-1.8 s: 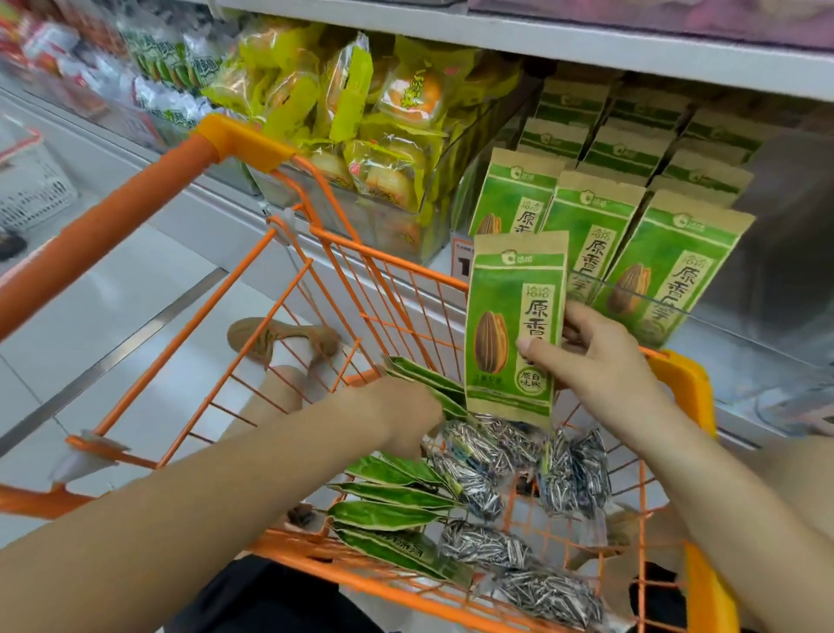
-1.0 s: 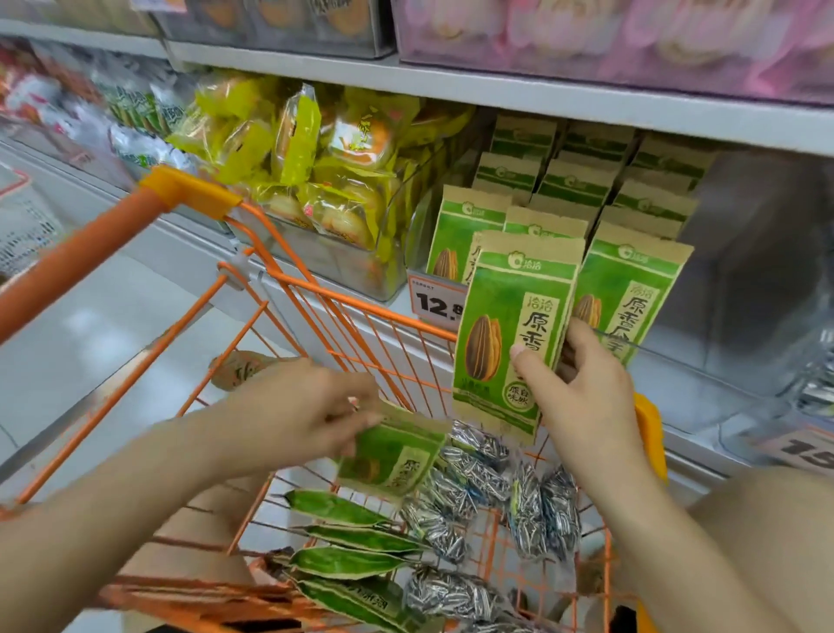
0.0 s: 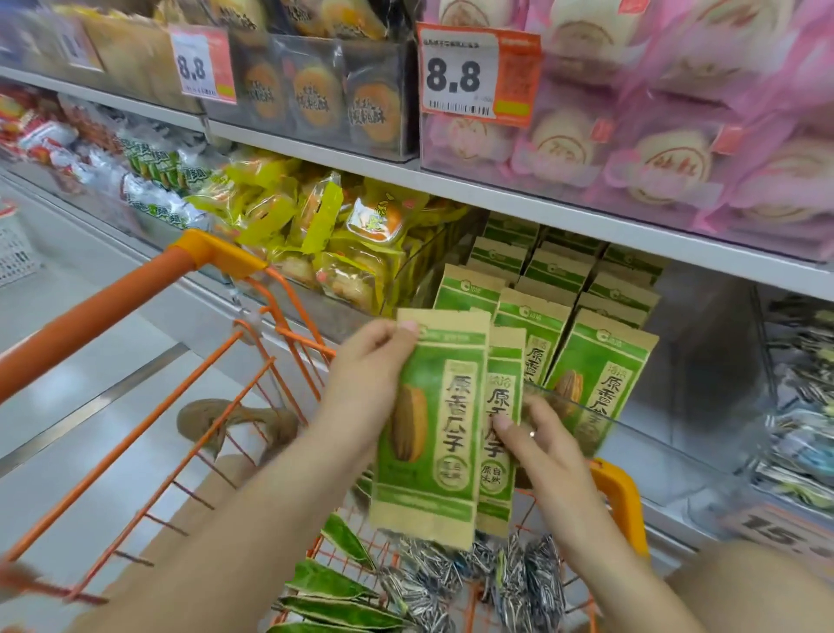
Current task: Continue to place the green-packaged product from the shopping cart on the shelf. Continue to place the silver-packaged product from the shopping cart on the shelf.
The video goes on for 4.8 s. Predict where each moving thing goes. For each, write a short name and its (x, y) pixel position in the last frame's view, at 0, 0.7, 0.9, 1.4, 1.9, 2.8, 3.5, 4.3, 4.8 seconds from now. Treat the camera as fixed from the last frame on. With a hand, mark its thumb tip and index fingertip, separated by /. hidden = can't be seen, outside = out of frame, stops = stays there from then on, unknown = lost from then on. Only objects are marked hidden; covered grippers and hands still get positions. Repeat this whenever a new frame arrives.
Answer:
green sunflower seed packet: (502, 431) (583, 428) (660, 418) (682, 429) (681, 377) (688, 306) (699, 280) (692, 299) (692, 299)
green sunflower seed packet: (433, 424) (576, 409) (691, 401) (699, 399) (694, 359) (675, 310) (667, 326) (654, 405) (654, 405)
left hand: (414, 323)/(420, 344) (567, 303)/(573, 328) (621, 314)/(607, 307) (703, 390)/(702, 392) (693, 377)/(676, 338) (687, 402)/(667, 393) (672, 400)/(658, 399) (718, 428)/(716, 426) (478, 481)/(480, 471)
right hand: (487, 415)/(482, 387) (547, 418)/(592, 376) (673, 398)/(670, 372) (784, 343)/(758, 371) (756, 325)/(774, 325) (764, 266)/(749, 266) (685, 294)/(711, 255) outside (585, 550)/(557, 528)

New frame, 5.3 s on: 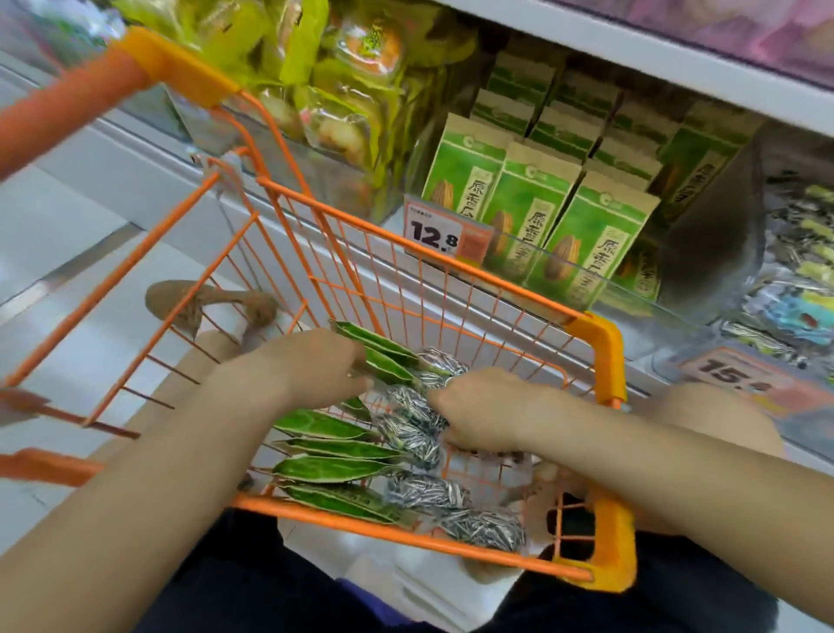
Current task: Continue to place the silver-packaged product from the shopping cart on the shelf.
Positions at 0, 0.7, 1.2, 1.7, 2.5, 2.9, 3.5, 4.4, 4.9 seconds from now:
silver seed packets with blue labels: (420, 398) (397, 338) (339, 282) (339, 279) (424, 297) (517, 274) outside outside outside
left hand: (372, 379)/(363, 365) (379, 289)/(354, 285) (312, 225)/(304, 228) (313, 223)/(305, 221) (388, 227)/(398, 252) (520, 192)/(530, 201) outside/(810, 238) (810, 261)/(793, 218) outside/(813, 281)
right hand: (441, 417)/(447, 405) (413, 337)/(439, 363) (408, 427)/(403, 397) (414, 464)/(401, 417) (465, 326)/(465, 287) (599, 252)/(544, 244) outside outside outside

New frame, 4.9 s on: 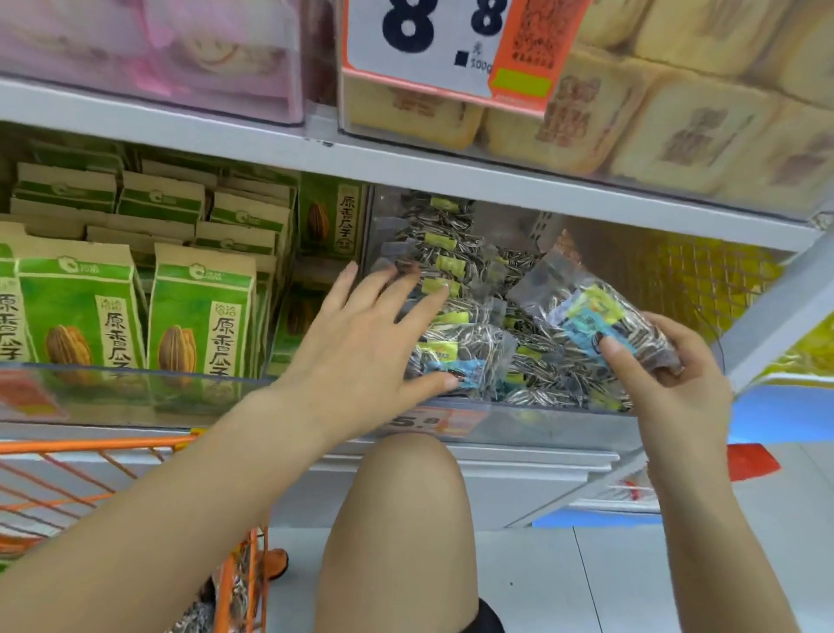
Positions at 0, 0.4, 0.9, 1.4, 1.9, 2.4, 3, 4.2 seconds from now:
silver seed packets with blue labels: (593, 324) (521, 271) (549, 234) (511, 227) stops
silver seed packets with blue labels: hidden hidden hidden hidden hidden outside (16, 630) outside
left hand: (459, 372)/(435, 296) (459, 356)/(432, 283) (459, 346)/(426, 288) (459, 345)/(425, 289) (450, 351)/(431, 284) (26, 572)/(70, 531) outside outside
right hand: (606, 338)/(637, 316) (505, 263)/(550, 263) (552, 233)/(578, 215) (539, 241)/(553, 224) (557, 248)/(559, 235) (100, 570)/(119, 547) outside/(86, 607) (136, 578)/(92, 568)

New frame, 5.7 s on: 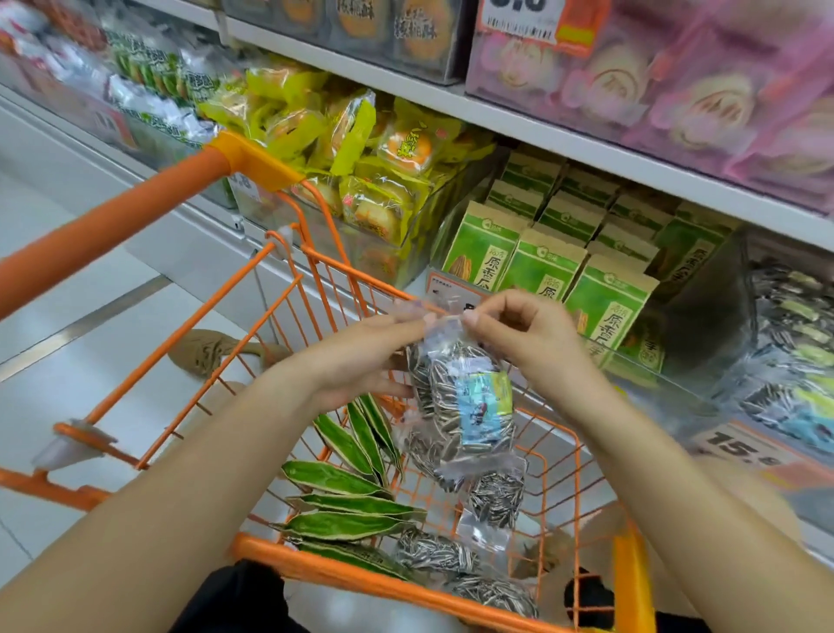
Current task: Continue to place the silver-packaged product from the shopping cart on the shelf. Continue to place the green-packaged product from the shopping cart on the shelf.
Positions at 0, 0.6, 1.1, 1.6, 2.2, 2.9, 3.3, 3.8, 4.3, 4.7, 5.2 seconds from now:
silver seed packets with blue labels: (463, 398) (678, 403) outside outside outside outside outside outside stops
stack of green sunflower seed packets: (349, 516) (349, 516) (349, 516) (349, 516) (349, 516) (349, 516) (349, 516) (349, 516) (349, 516) (347, 529) (408, 466)
left hand: (445, 316)/(454, 316) (752, 415)/(661, 361) outside (786, 379)/(726, 332) (772, 381)/(726, 340) (774, 384)/(724, 333) (790, 390)/(736, 322) (601, 339)/(583, 312) (370, 396)/(359, 402) (409, 404)/(394, 397) (438, 368)/(412, 383)
right hand: (462, 318)/(468, 332) (734, 333)/(715, 304) outside outside outside outside outside (658, 399)/(637, 386) (423, 500)/(429, 493) (405, 505)/(418, 504) (438, 402)/(451, 415)

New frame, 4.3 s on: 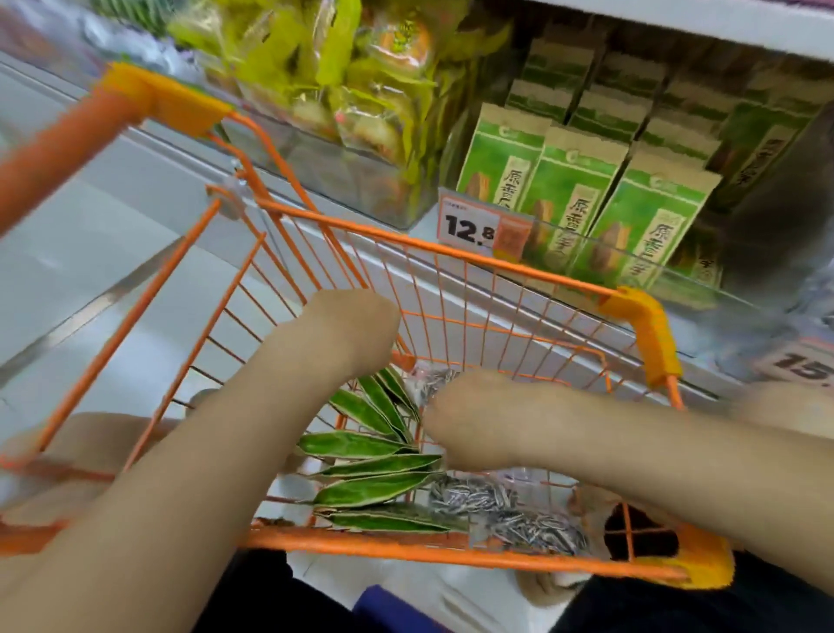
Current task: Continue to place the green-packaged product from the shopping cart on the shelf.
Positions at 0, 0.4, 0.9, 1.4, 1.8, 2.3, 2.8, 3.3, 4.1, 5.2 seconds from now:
green sunflower seed packet: (693, 268) (693, 268) (693, 268) (693, 268) (693, 268) (693, 268) (693, 268) (694, 258) (701, 232) hidden
stack of green sunflower seed packets: (375, 478) (372, 467) (425, 402) (490, 321) (461, 266) (494, 194) (610, 204) (615, 206) (573, 206) (716, 316)
left hand: (383, 335)/(373, 342) (426, 342)/(411, 336) (455, 302)/(429, 320) (482, 294)/(488, 284) (456, 255)/(461, 244) (422, 159)/(445, 156) (639, 171)/(615, 160) (638, 167)/(626, 165) (593, 166)/(591, 177) (774, 307)/(761, 252)
right hand: (445, 438)/(451, 430) (428, 443)/(441, 443) (455, 335)/(469, 347) (538, 213)/(542, 233) (544, 135)/(551, 145) (549, 172)/(548, 198) (651, 197)/(625, 192) (728, 259)/(717, 226) (751, 201)/(773, 215) outside

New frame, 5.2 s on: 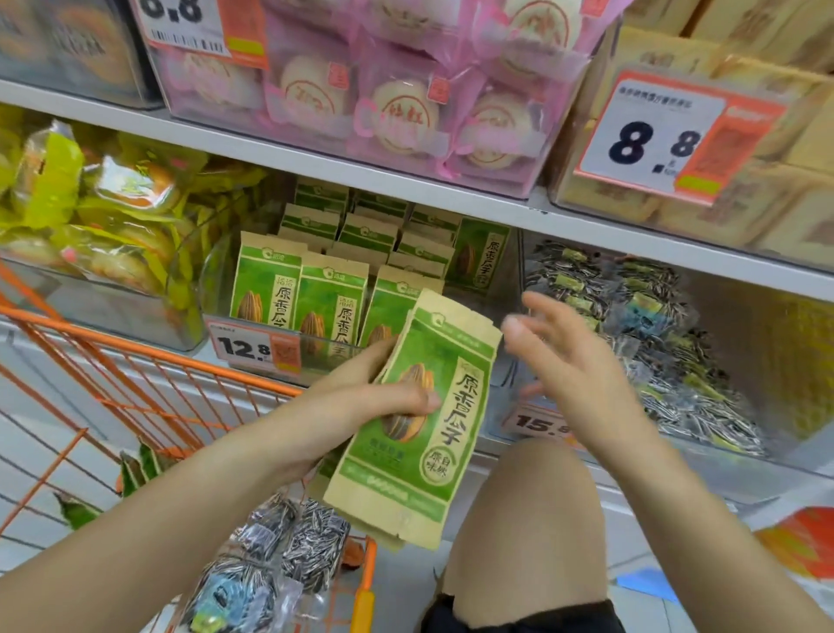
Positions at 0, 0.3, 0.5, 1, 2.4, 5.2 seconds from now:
stack of green sunflower seed packets: (414, 418) (453, 413) (472, 413) (474, 368) (472, 301) (472, 265)
left hand: (439, 408)/(447, 352) (479, 389)/(501, 364) (501, 390)/(516, 371) (471, 338)/(476, 368) (440, 281)/(413, 312) unknown
right hand: (499, 321)/(508, 291) (521, 311)/(516, 306) (536, 321)/(517, 333) (535, 312)/(531, 322) (500, 232)/(521, 250) (498, 220)/(506, 213)

